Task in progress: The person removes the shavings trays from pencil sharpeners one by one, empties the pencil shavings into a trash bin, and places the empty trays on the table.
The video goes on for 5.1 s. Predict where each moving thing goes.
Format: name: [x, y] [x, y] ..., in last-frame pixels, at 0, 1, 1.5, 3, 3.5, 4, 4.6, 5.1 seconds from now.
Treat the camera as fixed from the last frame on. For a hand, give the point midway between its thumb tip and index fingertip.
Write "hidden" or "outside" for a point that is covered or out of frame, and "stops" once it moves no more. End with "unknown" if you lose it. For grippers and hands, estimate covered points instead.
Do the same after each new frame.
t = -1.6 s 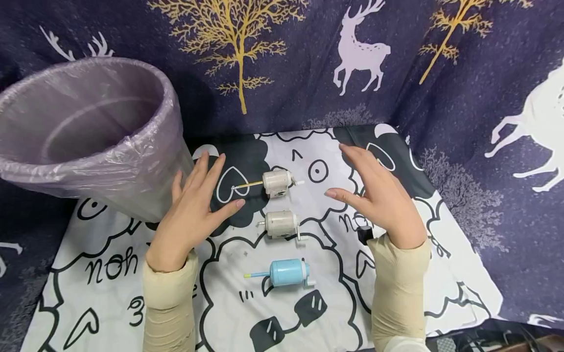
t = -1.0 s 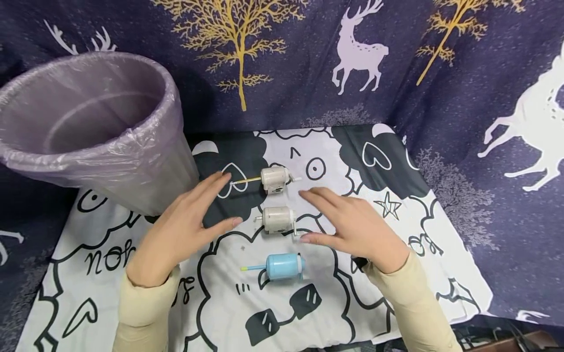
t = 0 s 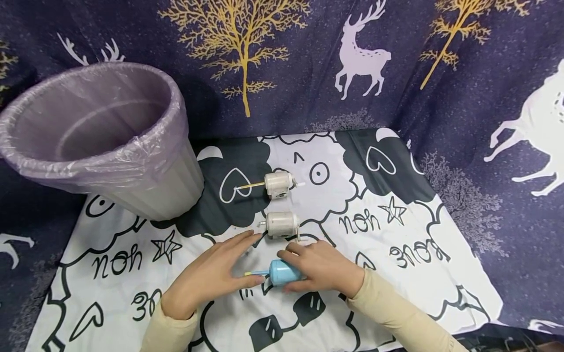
blue pencil sharpener with pencil: [286, 272] [286, 272] [286, 272] [291, 263] [289, 263] [286, 264] [285, 261] [287, 259]
left hand: [261, 256] [261, 267] [261, 269] [256, 264] [256, 263] [254, 264] [263, 261] [268, 261]
right hand: [280, 275] [281, 276] [281, 277] [287, 269] [285, 267] [282, 267] stops

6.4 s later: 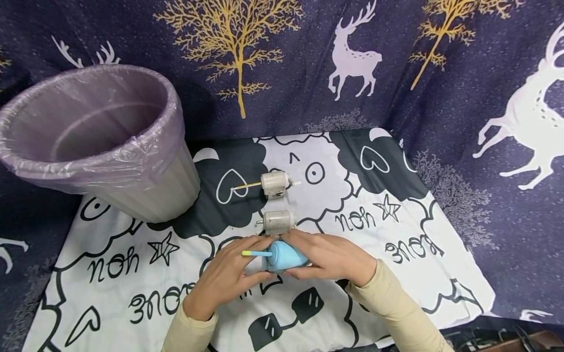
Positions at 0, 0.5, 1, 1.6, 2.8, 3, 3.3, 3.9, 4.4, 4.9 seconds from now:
blue pencil sharpener with pencil: [288, 255] [289, 256] [289, 257] [288, 257] [298, 251] [299, 251] [298, 254] [290, 262] [286, 270] [286, 269]
translucent blue shavings tray: [270, 263] [268, 264] [266, 264] [264, 263] [242, 244] [240, 241] [236, 236] [220, 228] [215, 228] [200, 222]
left hand: [274, 260] [273, 260] [269, 265] [267, 265] [234, 249] [232, 248] [226, 243] [211, 236] [205, 238] [187, 231]
right hand: [280, 261] [281, 263] [282, 263] [283, 263] [292, 256] [292, 256] [291, 259] [285, 266] [283, 274] [284, 275]

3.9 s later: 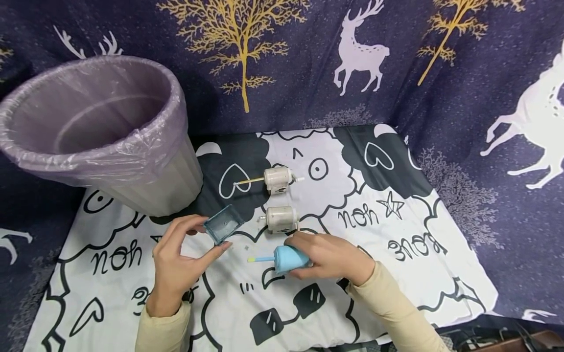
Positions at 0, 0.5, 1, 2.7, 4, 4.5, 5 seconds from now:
translucent blue shavings tray: [223, 224] [218, 224] [204, 218] [49, 112] hidden hidden [119, 160]
left hand: [215, 232] [208, 234] [191, 226] [26, 109] unknown

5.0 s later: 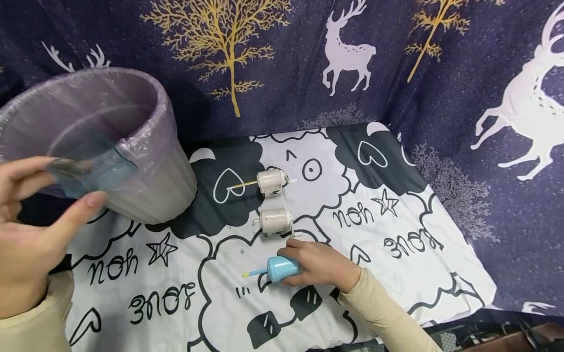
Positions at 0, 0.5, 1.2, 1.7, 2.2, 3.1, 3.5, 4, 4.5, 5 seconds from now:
translucent blue shavings tray: [99, 168] [189, 213] [220, 239] [237, 263] [247, 274] stops
left hand: [77, 169] [179, 219] [213, 247] [230, 270] [235, 283] [226, 249] [232, 251] [235, 250] [247, 229] [257, 226]
right hand: [279, 273] [278, 272] [278, 272] [278, 272] [278, 272] [273, 218] [262, 224] [264, 225] [260, 221] [256, 221]

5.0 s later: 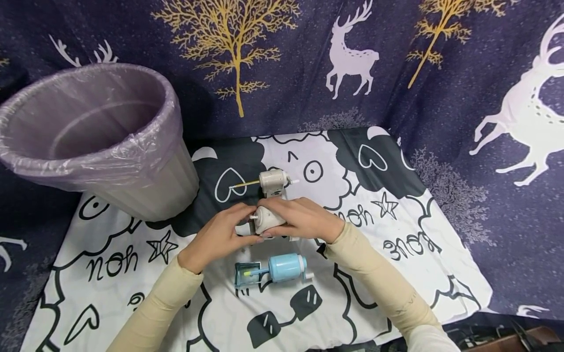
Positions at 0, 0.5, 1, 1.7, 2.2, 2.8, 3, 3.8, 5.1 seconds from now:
white pencil sharpener: [272, 218] [275, 220] [277, 222] [289, 216] [286, 218] [282, 223] stops
translucent gray shavings tray: [255, 227] [258, 228] [257, 230] [247, 221] [234, 218] [233, 219] [233, 219] [172, 173] [62, 108]
left hand: [260, 225] [260, 226] [258, 231] [238, 225] [227, 222] [226, 224] [226, 224] [161, 179] [58, 109]
right hand: [260, 220] [263, 224] [264, 226] [277, 218] [274, 222] [269, 227] stops

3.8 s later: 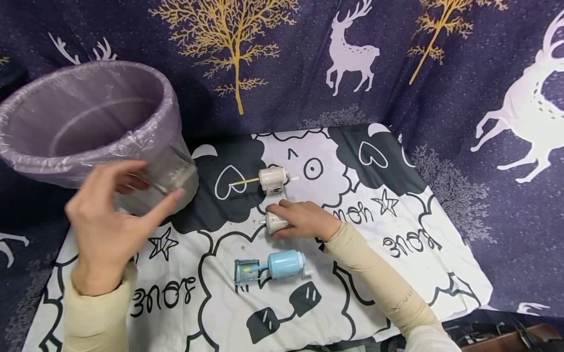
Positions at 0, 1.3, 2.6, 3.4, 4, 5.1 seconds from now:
translucent gray shavings tray: [169, 170] [60, 106] [87, 92] [83, 91] [147, 133] [247, 225]
left hand: [158, 176] [56, 107] [95, 103] [71, 89] [140, 139] [238, 229]

